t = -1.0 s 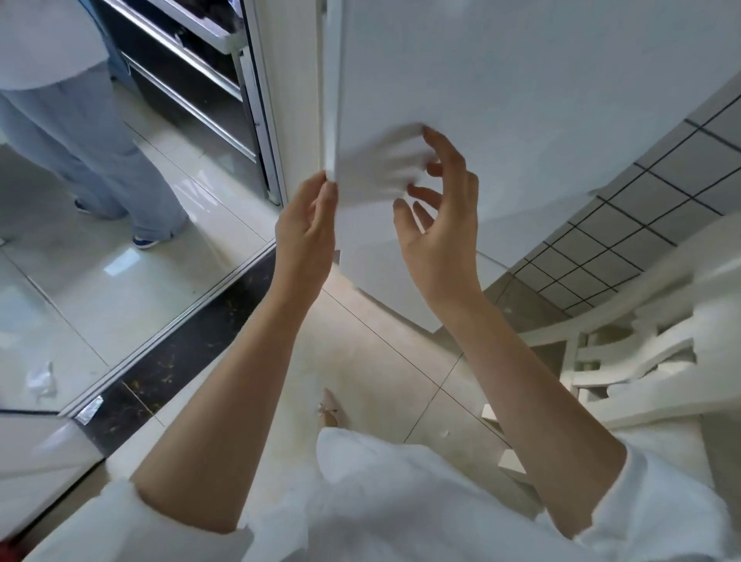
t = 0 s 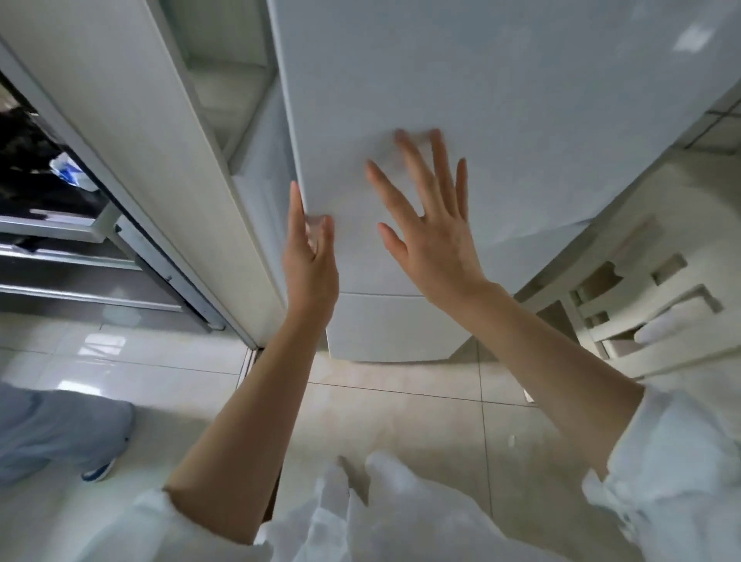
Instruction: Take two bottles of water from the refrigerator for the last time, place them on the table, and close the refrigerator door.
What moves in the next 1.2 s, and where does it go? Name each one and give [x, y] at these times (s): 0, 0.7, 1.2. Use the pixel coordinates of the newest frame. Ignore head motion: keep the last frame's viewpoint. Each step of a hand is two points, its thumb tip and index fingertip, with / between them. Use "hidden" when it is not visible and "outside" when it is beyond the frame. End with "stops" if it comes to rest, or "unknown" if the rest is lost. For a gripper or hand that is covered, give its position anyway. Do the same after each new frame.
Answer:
white refrigerator door: [486, 116] [479, 49] [476, 56]
left hand: [326, 217]/[297, 184] [323, 142]/[292, 120] [323, 141]/[299, 121]
right hand: [389, 217]/[376, 158] [379, 171]/[358, 108] [381, 153]/[356, 104]

